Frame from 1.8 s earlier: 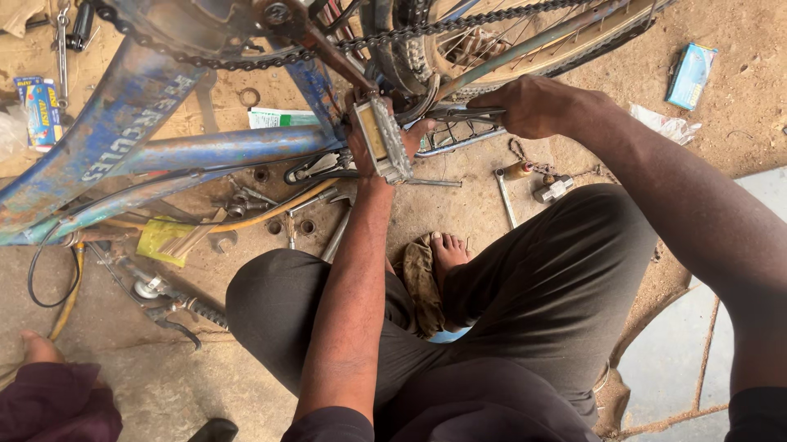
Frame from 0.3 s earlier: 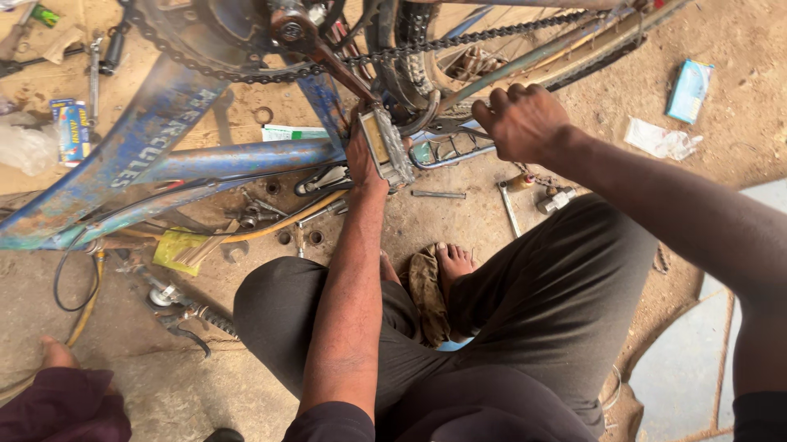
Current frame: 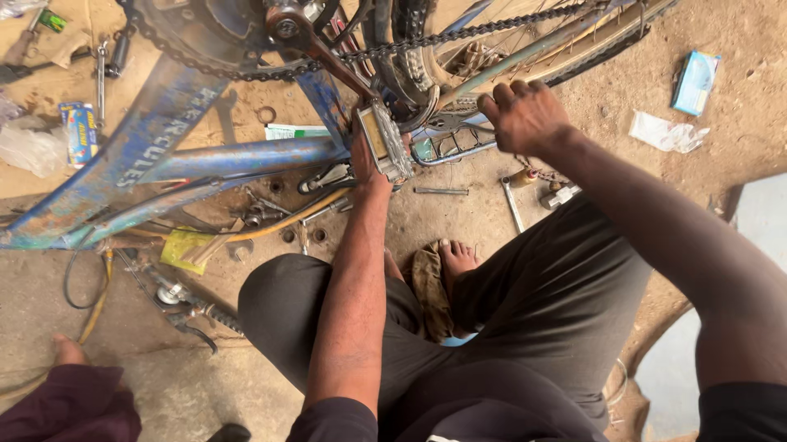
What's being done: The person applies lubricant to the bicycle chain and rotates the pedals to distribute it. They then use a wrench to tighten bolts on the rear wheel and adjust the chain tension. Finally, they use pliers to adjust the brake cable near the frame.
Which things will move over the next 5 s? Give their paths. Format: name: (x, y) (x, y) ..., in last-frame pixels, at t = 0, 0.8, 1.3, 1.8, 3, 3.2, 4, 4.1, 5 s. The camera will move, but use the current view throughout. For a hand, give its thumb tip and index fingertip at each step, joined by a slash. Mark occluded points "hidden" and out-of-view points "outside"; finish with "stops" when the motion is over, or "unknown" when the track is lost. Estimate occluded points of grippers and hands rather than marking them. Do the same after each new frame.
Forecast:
metal pliers: (457, 118) (420, 157) (408, 192) (432, 150) (413, 159) (424, 155) (469, 135) (465, 134) (462, 130)
left hand: (414, 132)/(375, 96) (366, 106)/(372, 99) (349, 96)/(368, 100) (355, 108)/(367, 108) (327, 77)/(345, 81) (315, 69)/(349, 67) (301, 108)/(298, 106) (335, 118)/(329, 119) (418, 121)/(406, 103)
right hand: (503, 119)/(492, 106) (413, 190)/(414, 166) (405, 202)/(405, 172) (431, 190)/(431, 163) (407, 184)/(407, 158) (408, 215)/(429, 208) (481, 167)/(478, 140) (477, 163)/(472, 145) (471, 141)/(479, 151)

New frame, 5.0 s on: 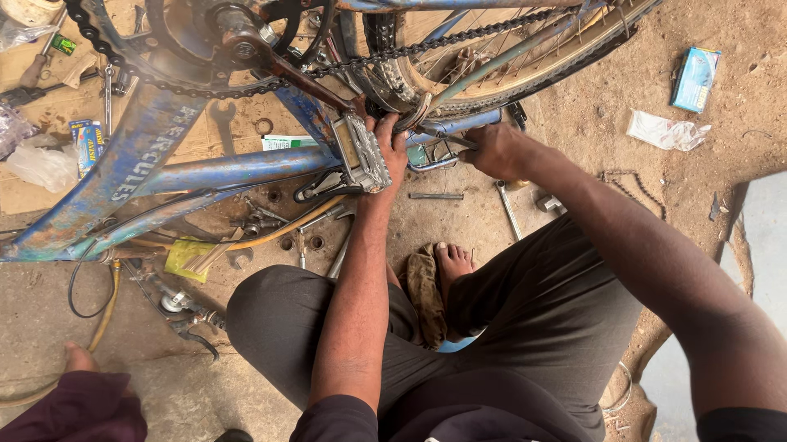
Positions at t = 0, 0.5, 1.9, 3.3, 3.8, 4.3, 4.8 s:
metal pliers: (449, 136) (465, 128) (438, 180) (446, 169) (438, 186) (503, 135) (492, 141)
blue Hercules bicycle: (299, 106) (299, 108) (309, 110) (308, 104) (308, 103) (308, 101) (295, 86)
left hand: (406, 129)/(393, 111) (408, 103)/(401, 105) (352, 100)/(362, 85) (337, 127)/(352, 93) (337, 110)/(346, 94) (356, 118)/(362, 105) (348, 119)/(342, 116)
right hand: (457, 146)/(466, 156) (479, 145)/(484, 122) (421, 196)/(430, 195) (431, 180)/(440, 167) (418, 201)/(425, 201) (486, 168)/(484, 153) (473, 167)/(472, 156)

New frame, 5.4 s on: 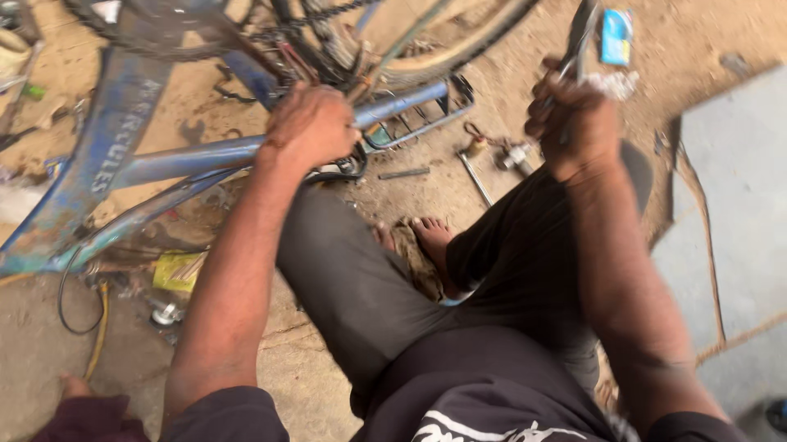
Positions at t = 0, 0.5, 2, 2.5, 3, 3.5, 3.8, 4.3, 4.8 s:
metal pliers: (577, 52) outside (587, 144) outside outside outside outside outside outside
blue Hercules bicycle: (252, 74) (252, 74) (252, 74) (252, 74) (261, 75) (277, 118) (248, 134) (271, 111) (248, 126)
left hand: (351, 133)/(342, 129) (347, 156)/(337, 147) (437, 143)/(424, 141) outside outside outside outside outside outside
right hand: (552, 83)/(545, 64) (569, 46)/(560, 16) (576, 166)/(563, 148) outside outside outside outside outside outside

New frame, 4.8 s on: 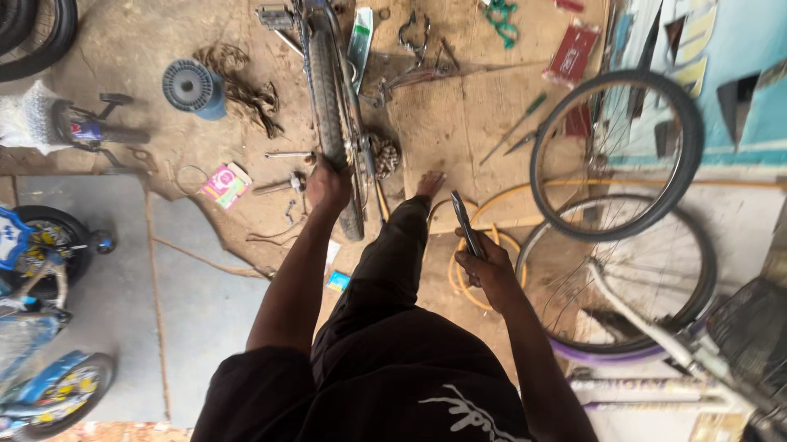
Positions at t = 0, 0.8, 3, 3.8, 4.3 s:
metal pliers: (467, 227) (555, 49) (432, 25) (442, 20) (407, 38)
blue Hercules bicycle: (317, 18) (322, 49) (302, 71) (265, 92) (280, 55)
left hand: (352, 165)/(317, 147) (350, 201)/(321, 192) (332, 118)/(332, 119) (318, 106)/(315, 113) (321, 90)/(317, 89)
right hand: (460, 259)/(458, 237) (556, 78)/(549, 66) (435, 33)/(433, 15) (442, 29)/(441, 15) (410, 50)/(399, 43)

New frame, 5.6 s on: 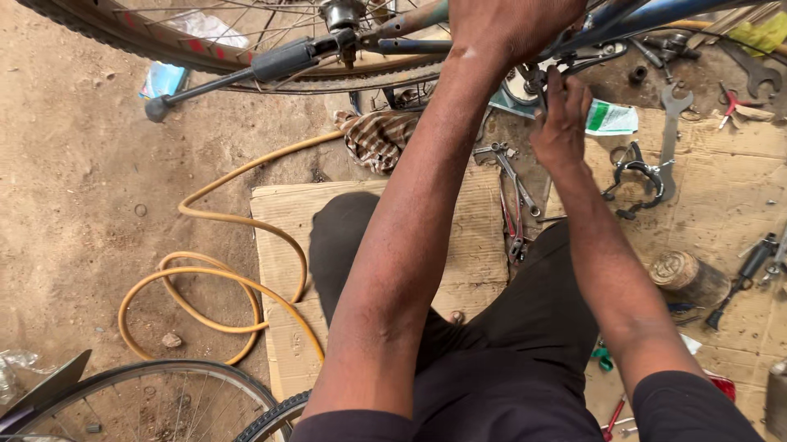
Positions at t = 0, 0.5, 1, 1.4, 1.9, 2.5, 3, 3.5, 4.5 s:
metal pliers: (539, 86) (535, 78) (515, 118) (502, 107) (504, 110) (493, 133) (484, 165) stops
blue Hercules bicycle: (584, 18) (588, 17) (592, 16) (595, 15) (594, 13) outside outside outside outside
right hand: (538, 107)/(552, 56) (534, 93)/(542, 76) (509, 144)/(501, 124) (491, 119)/(485, 93) (494, 121)/(484, 99) (487, 123)/(506, 122) (519, 64)/(511, 71) (518, 60)/(511, 63) (521, 54)/(519, 55)

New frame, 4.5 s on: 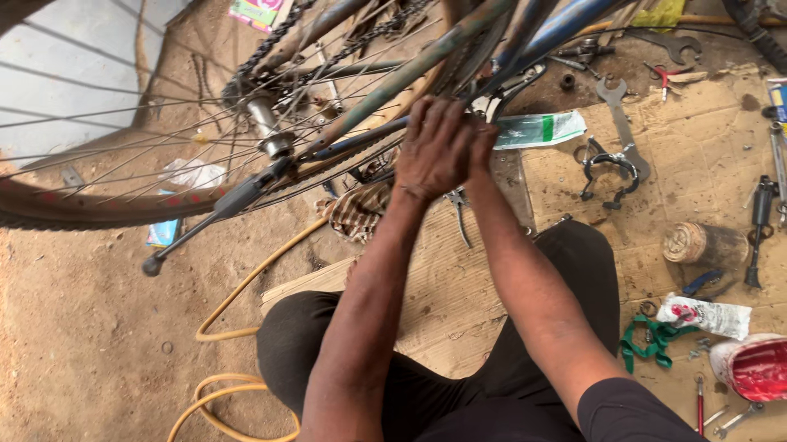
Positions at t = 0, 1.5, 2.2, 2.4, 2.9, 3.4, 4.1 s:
left hand: (464, 134)/(467, 103) (444, 124)/(443, 105) (446, 123)/(445, 110) (446, 112)/(445, 107) stops

